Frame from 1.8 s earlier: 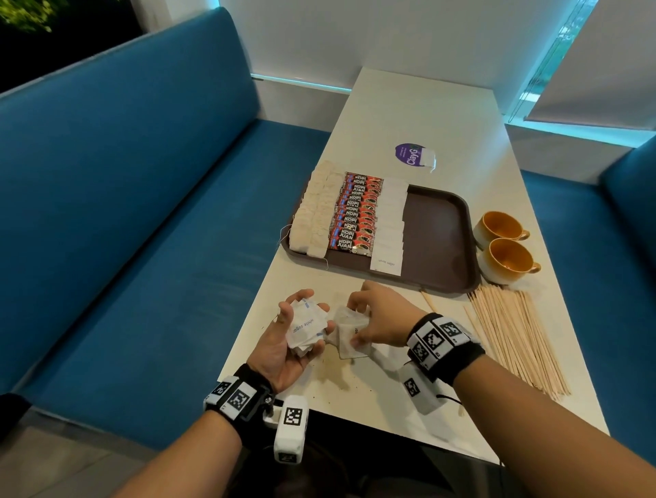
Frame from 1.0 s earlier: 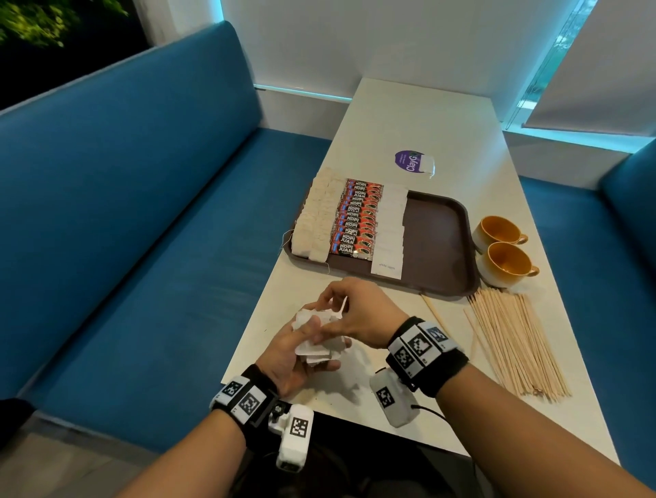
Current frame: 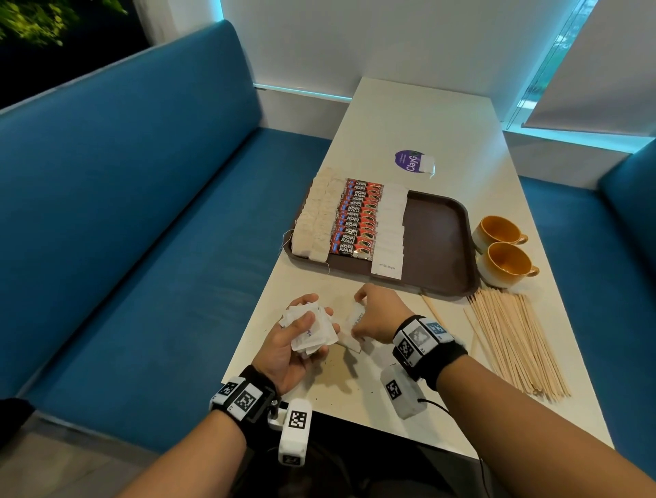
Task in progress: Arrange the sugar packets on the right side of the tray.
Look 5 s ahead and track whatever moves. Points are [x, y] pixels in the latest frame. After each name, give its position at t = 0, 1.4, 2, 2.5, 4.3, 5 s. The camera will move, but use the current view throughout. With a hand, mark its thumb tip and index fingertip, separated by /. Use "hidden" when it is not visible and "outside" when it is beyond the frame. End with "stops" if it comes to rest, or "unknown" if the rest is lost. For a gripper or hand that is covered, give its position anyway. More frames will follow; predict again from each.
stack of white sugar packets: [311, 329] [308, 328] [324, 338] [325, 342] [337, 306] [337, 309]
white sugar packet: [353, 327] [349, 334] [369, 317] [361, 317] [419, 192] [420, 193]
left hand: [319, 315]/[320, 298] [319, 319]/[317, 297] [337, 337]/[339, 312] [338, 340]/[346, 312] [353, 308]/[345, 290] [357, 306]/[353, 290]
right hand: [357, 334]/[357, 303] [341, 346]/[354, 330] [372, 332]/[379, 318] [363, 326]/[362, 307] [423, 191]/[433, 183] [400, 293]/[401, 289]

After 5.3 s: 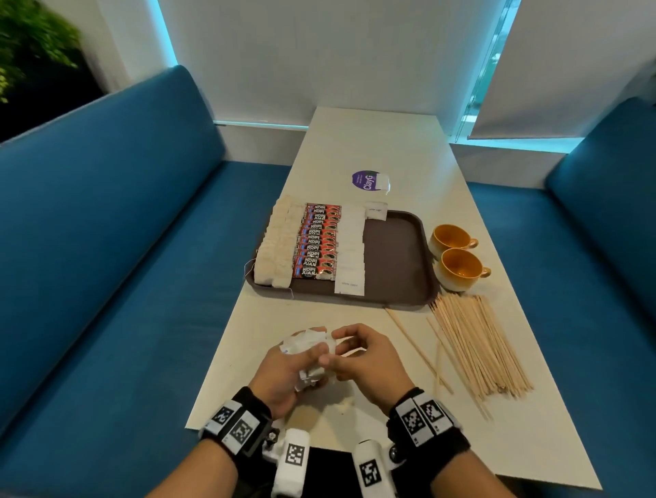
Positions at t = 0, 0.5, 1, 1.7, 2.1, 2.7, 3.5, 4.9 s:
white sugar packet: hidden [335, 348] [332, 351] [348, 331] [379, 230] [377, 223] [374, 214] [375, 214]
left hand: [325, 347]/[326, 333] [321, 359]/[329, 340] [320, 353]/[324, 337] [321, 351]/[322, 334] [316, 339]/[319, 332] [318, 342]/[321, 335] [317, 345]/[320, 331] [323, 365]/[320, 335]
right hand: [320, 363]/[333, 340] [334, 359]/[339, 346] [345, 348]/[336, 348] [355, 329]/[352, 328] [384, 225]/[387, 223] [381, 224]/[386, 215] [380, 198]/[385, 201] [338, 346]/[344, 345]

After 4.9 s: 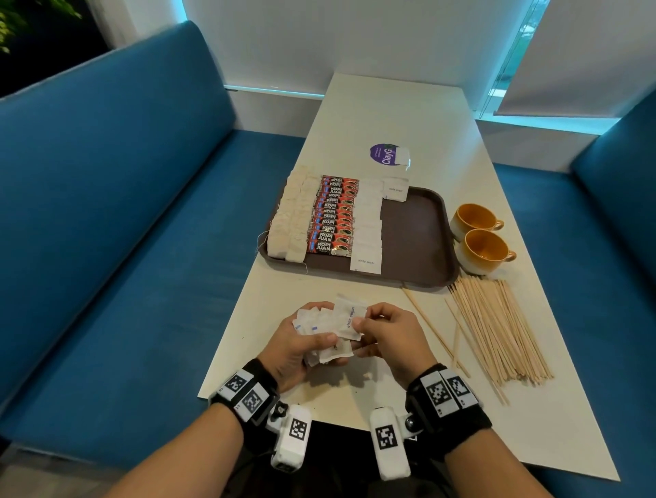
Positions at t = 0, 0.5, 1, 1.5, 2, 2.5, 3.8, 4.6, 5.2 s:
white sugar packet: [350, 316] [338, 331] [341, 324] [348, 326] [379, 245] [397, 199] [394, 193] stops
left hand: [340, 341]/[337, 311] [327, 315]/[333, 304] [336, 338]/[334, 305] [340, 335]/[334, 304] [334, 329]/[333, 306] [337, 331]/[334, 307] [342, 332]/[335, 305] [347, 342]/[337, 310] [334, 321]/[332, 306]
right hand: [356, 324]/[362, 323] [343, 335]/[334, 328] [352, 334]/[360, 311] [353, 319]/[353, 318] [392, 244]/[391, 240] [405, 204]/[409, 194] [352, 313]/[363, 307] [365, 319]/[363, 312] [353, 344]/[355, 311]

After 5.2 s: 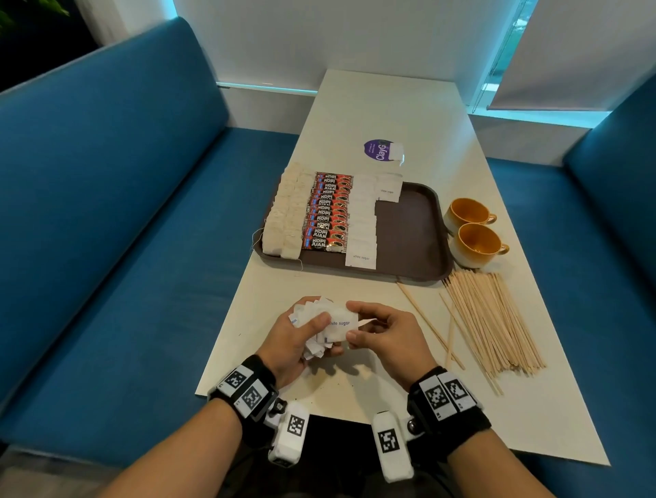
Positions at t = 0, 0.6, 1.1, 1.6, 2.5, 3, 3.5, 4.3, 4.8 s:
white sugar packet: [341, 324] [361, 299] [391, 202] [388, 197] stops
left hand: [329, 316]/[328, 302] [327, 310]/[327, 304] [326, 310]/[327, 307] [329, 310]/[330, 306] [325, 333]/[329, 300] [330, 327]/[329, 304] [327, 316]/[335, 306] [336, 334]/[336, 306] [332, 318]/[334, 306]
right hand: [349, 339]/[350, 306] [366, 301]/[367, 302] [397, 205]/[403, 196] [392, 203]/[401, 195] [342, 285]/[346, 280] [355, 335]/[356, 322] [358, 335]/[351, 332] [358, 339]/[355, 326] [354, 347]/[350, 304]

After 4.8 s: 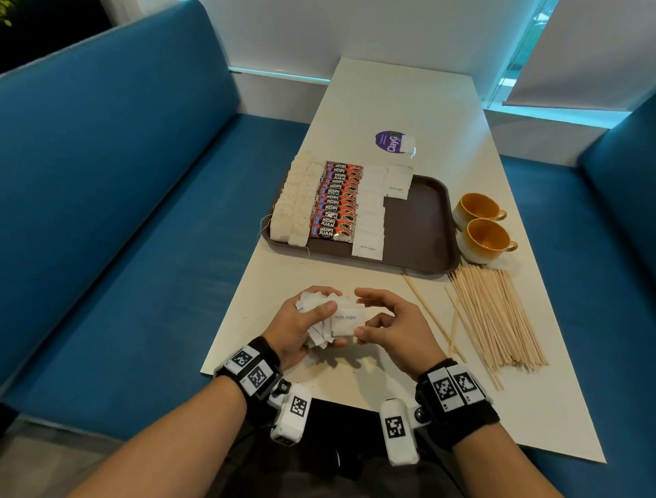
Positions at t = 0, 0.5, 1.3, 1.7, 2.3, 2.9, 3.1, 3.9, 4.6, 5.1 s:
stack of white sugar packets: [320, 318] [322, 318] [329, 320] [329, 319] [328, 319] [327, 318] [326, 318] [324, 320] [322, 321] [341, 278]
white sugar packet: [348, 319] [352, 318] [395, 197] stops
white sugar packet: hidden hidden hidden hidden hidden hidden hidden [367, 309] [356, 320] [393, 241]
left hand: [338, 305]/[340, 294] [333, 302]/[335, 297] [334, 306]/[339, 303] [336, 307]/[338, 303] [334, 307]/[338, 303] [334, 304]/[336, 296] [338, 306]/[337, 294] [342, 310]/[343, 300] [344, 324]/[340, 300] [354, 276]/[343, 257]
right hand: [358, 335]/[356, 293] [359, 319]/[359, 312] [403, 200]/[406, 196] [399, 197]/[401, 199] [408, 190]/[406, 189] [378, 261]/[376, 257] [349, 318]/[360, 303] [382, 315]/[387, 312] [367, 332]/[367, 316] [403, 245]/[402, 238]

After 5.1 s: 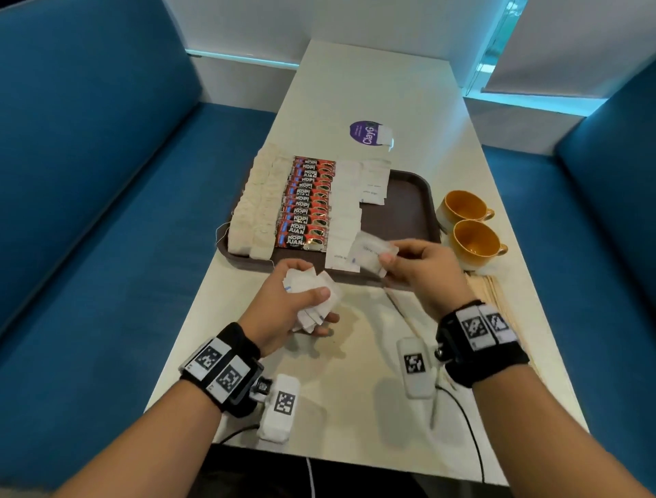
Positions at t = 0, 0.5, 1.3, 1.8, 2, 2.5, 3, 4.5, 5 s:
stack of white sugar packets: [312, 298] [312, 303] [312, 301] [311, 310] [306, 321] [286, 349] [304, 354] [271, 319] [276, 330]
white sugar packet: [371, 253] [376, 202] [374, 195] stops
white sugar packet: hidden hidden hidden hidden [338, 308] [339, 320] [343, 321] [376, 201] [376, 201]
left hand: [326, 296]/[313, 271] [327, 294]/[318, 293] [329, 294]/[322, 292] [335, 305]/[323, 293] [319, 332]/[320, 299] [292, 361]/[310, 304] [330, 322]/[324, 329] [278, 322]/[285, 296] [284, 336]/[285, 312]
right hand: [383, 257]/[381, 248] [383, 204]/[385, 198] [375, 197]/[374, 197] [325, 310]/[334, 310] [336, 318]/[341, 319] [355, 335]/[367, 327] [353, 333]/[353, 316] [385, 184]/[387, 183] [354, 312]/[350, 305]

